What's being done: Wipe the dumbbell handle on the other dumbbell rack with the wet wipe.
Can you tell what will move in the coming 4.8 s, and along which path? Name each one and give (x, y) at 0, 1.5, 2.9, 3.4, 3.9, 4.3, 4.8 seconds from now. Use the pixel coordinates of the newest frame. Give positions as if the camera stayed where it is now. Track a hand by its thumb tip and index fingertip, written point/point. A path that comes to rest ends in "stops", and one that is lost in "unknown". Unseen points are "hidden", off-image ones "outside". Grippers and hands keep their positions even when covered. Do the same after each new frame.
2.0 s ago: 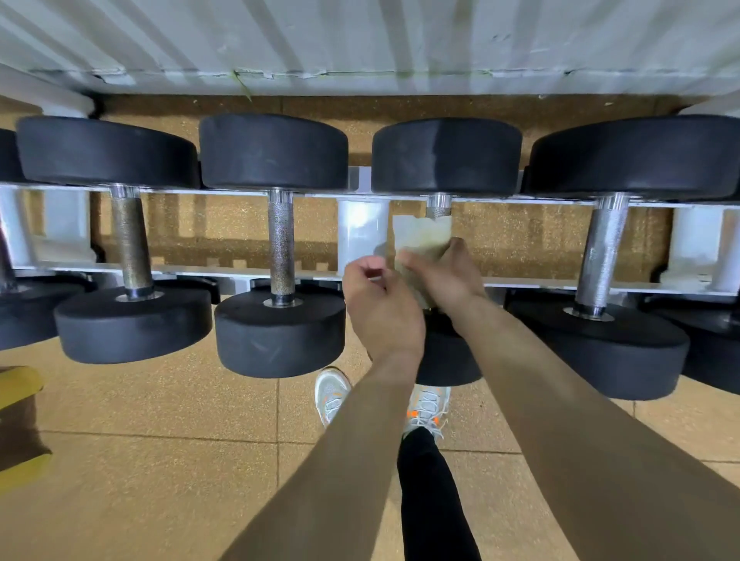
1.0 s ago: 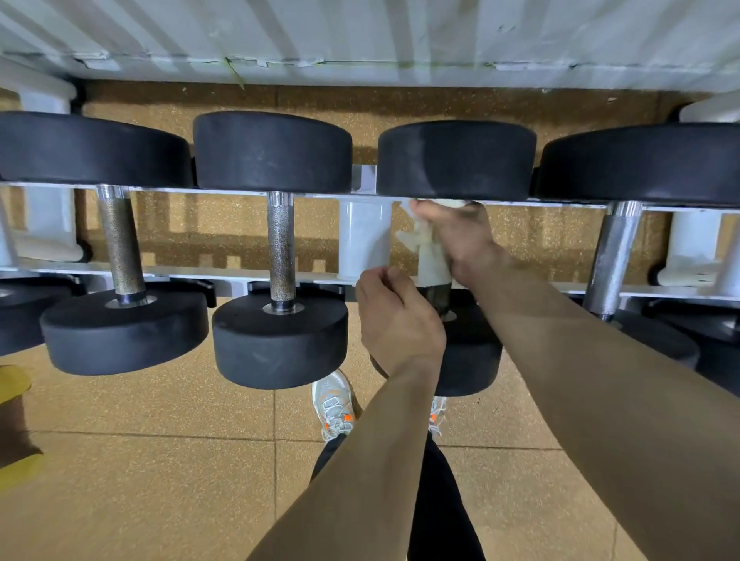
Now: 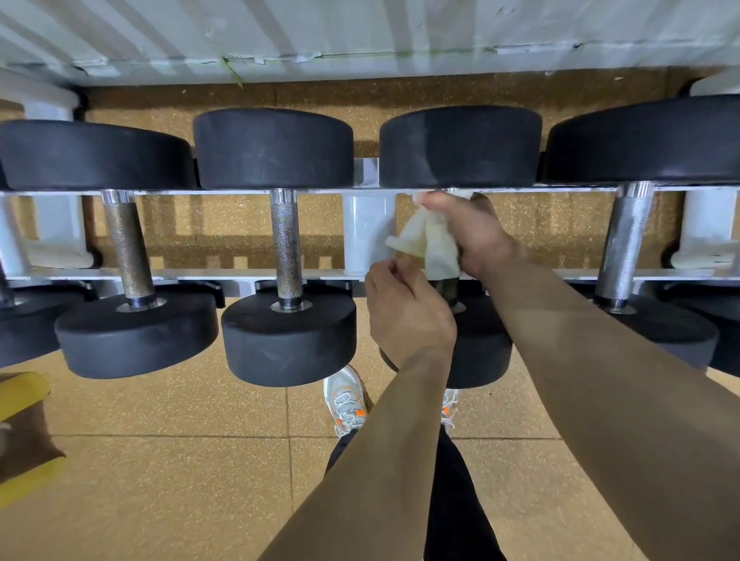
stained white wet wipe: (431, 237) (546, 265) (667, 237) (631, 221) (648, 234) (632, 254) (629, 258)
left hand: (395, 264)/(402, 268) (511, 257)/(518, 272) (600, 219)/(599, 219) (645, 225)/(594, 217) (687, 199)/(647, 210) (657, 240)/(617, 242) (668, 244)/(646, 248)
right hand: (412, 200)/(425, 206) (534, 287)/(523, 263) (720, 225)/(718, 211) (687, 280)/(673, 270) (708, 289)/(692, 280) (707, 289)/(682, 279) (704, 288)/(684, 275)

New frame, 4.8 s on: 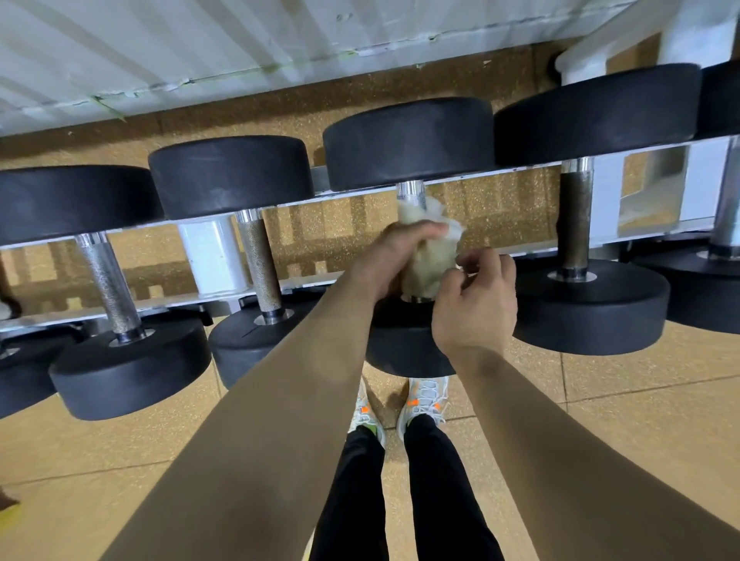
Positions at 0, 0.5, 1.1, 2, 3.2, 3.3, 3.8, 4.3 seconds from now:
stained white wet wipe: (428, 249) (439, 229) (422, 248) (403, 260) (413, 256) (404, 251) (391, 224) (400, 229)
left hand: (449, 232)/(446, 236) (436, 186)/(430, 195) (432, 257)/(427, 265) (435, 296)/(431, 289) (392, 264)/(392, 241) (353, 244)/(355, 231) (349, 268)/(352, 263) (351, 265)/(358, 264)
right hand: (461, 273)/(457, 261) (462, 273)/(462, 260) (463, 272)/(461, 260) (462, 273)/(453, 267) (439, 251)/(444, 236) (443, 246)/(452, 219) (381, 216)/(408, 212) (379, 209)/(385, 215)

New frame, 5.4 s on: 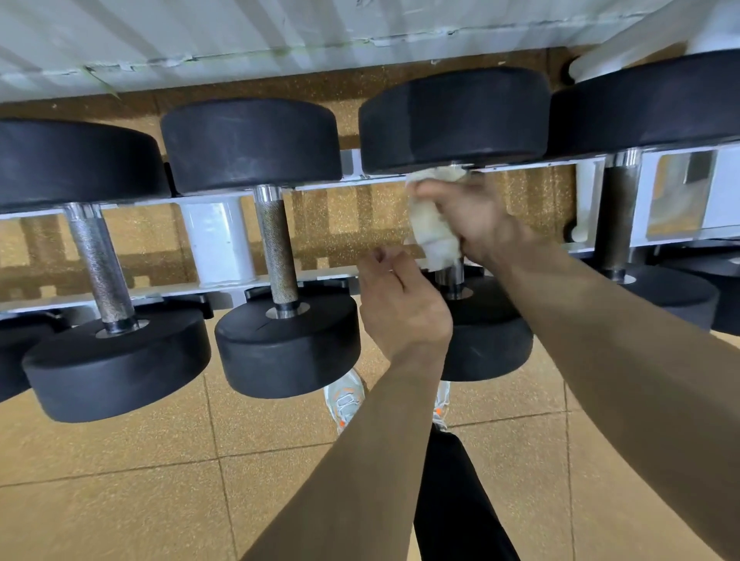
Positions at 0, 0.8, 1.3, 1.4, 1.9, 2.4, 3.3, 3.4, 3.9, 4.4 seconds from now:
stained white wet wipe: (431, 222) (442, 237) (545, 306) (574, 312) (710, 283) (721, 241) (620, 212) (598, 202) (613, 191) (587, 193)
left hand: (388, 250)/(394, 259) (392, 247)/(393, 255) (538, 297)/(512, 274) (579, 308)/(547, 281) (690, 266)/(631, 233) (694, 247)/(684, 223) (557, 237)/(549, 223) (566, 234)/(551, 220) (594, 228)/(578, 226) (578, 219)/(570, 229)
right hand: (408, 193)/(417, 196) (415, 243)/(441, 243) (543, 319)/(526, 311) (578, 332)/(555, 318) outside outside (662, 193)/(661, 182) (597, 202)/(608, 195) (595, 169)/(591, 185) (566, 207)/(577, 208)

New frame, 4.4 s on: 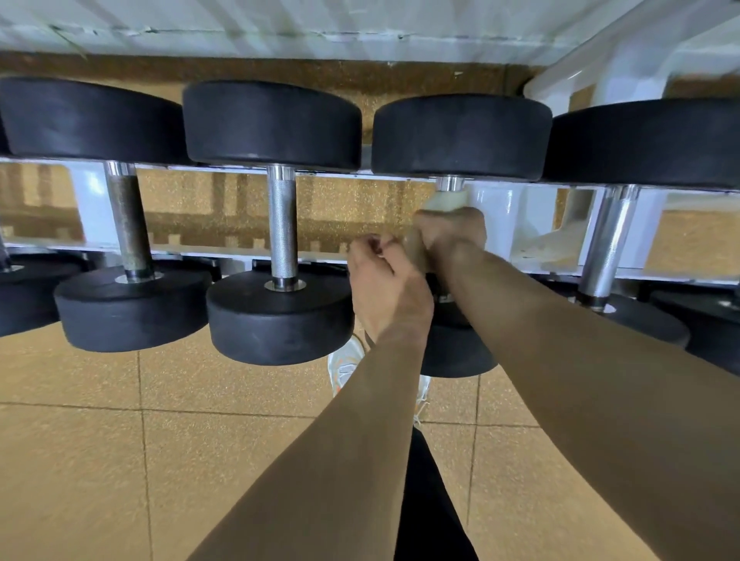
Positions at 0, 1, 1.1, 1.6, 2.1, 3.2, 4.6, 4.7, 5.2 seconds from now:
stained white wet wipe: (435, 214) (441, 219) (437, 239) (434, 223) (427, 222) (454, 251) (453, 255) (459, 231) (446, 235)
left hand: (382, 236)/(387, 244) (386, 238)/(384, 243) (386, 239)/(384, 244) (384, 239)/(384, 246) (388, 236)/(389, 244) (487, 233)/(462, 239) (479, 238)/(462, 244) (498, 197)/(474, 210) (464, 252)/(454, 258)
right hand: (413, 224)/(427, 227) (412, 212)/(415, 221) (416, 237)/(410, 240) (413, 204)/(411, 211) (412, 197)/(427, 200) (514, 273)/(505, 258) (511, 270)/(493, 263) (513, 272)/(494, 263) (505, 268)/(487, 266)

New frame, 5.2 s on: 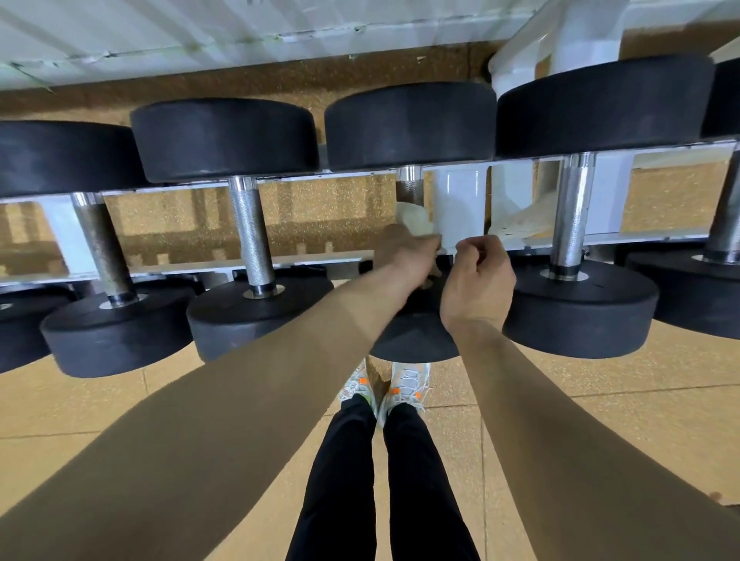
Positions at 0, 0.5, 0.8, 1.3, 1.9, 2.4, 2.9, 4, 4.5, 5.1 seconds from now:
stained white wet wipe: (414, 223) (419, 244) (427, 209) (411, 218) (418, 211) (409, 237) (415, 228) (403, 225) (390, 218) (411, 216)
left hand: (433, 238)/(425, 245) (447, 234)/(427, 242) (445, 174)/(420, 184) (443, 200)/(426, 206) (439, 197)/(416, 198) (422, 258)/(408, 251) (421, 261)/(397, 230) (336, 251)/(334, 233) (379, 235)/(368, 215) (377, 227)/(370, 219)
right hand: (471, 249)/(455, 250) (473, 249)/(457, 246) (464, 252)/(453, 239) (422, 272)/(433, 247) (458, 259)/(450, 259) (455, 260)/(448, 255) (457, 260)/(453, 246) (384, 238)/(412, 224) (386, 193)/(369, 209) (401, 220)/(430, 221)

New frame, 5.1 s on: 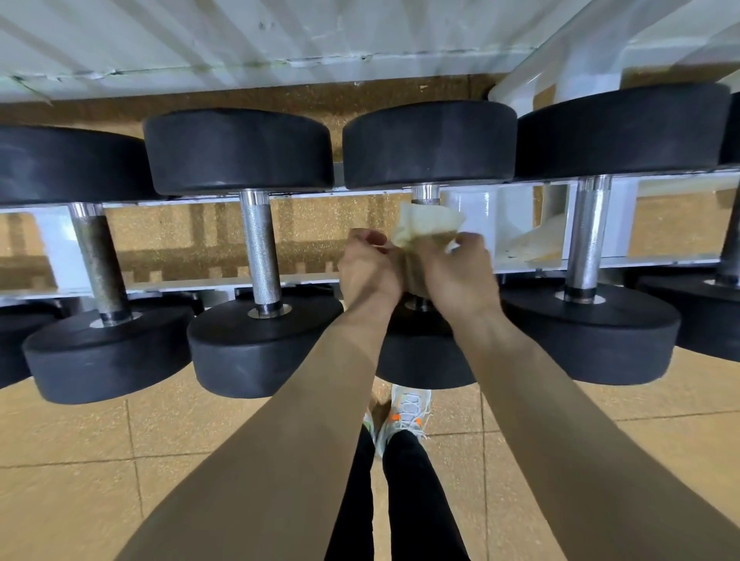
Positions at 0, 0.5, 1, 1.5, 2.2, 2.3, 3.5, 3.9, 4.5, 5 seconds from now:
stained white wet wipe: (425, 234) (411, 238) (407, 233) (465, 264) (622, 265) (631, 253) (594, 224) (577, 241) (577, 248) (587, 227)
left hand: (389, 245)/(383, 236) (351, 270)/(351, 259) (343, 266)/(345, 261) (423, 261)/(427, 248) (613, 244)/(581, 249) (614, 222)/(577, 235) (631, 199)/(581, 205) (608, 259)/(566, 258) (615, 259)/(593, 261) (623, 215)/(608, 229)
right hand: (417, 237)/(444, 239) (389, 241)/(390, 249) (391, 202)/(408, 202) (470, 272)/(464, 278) (665, 261)/(653, 248) (665, 249)/(655, 251) (679, 267)/(658, 254) (666, 265)/(648, 257) (663, 263)/(643, 261) (672, 264)/(640, 260)

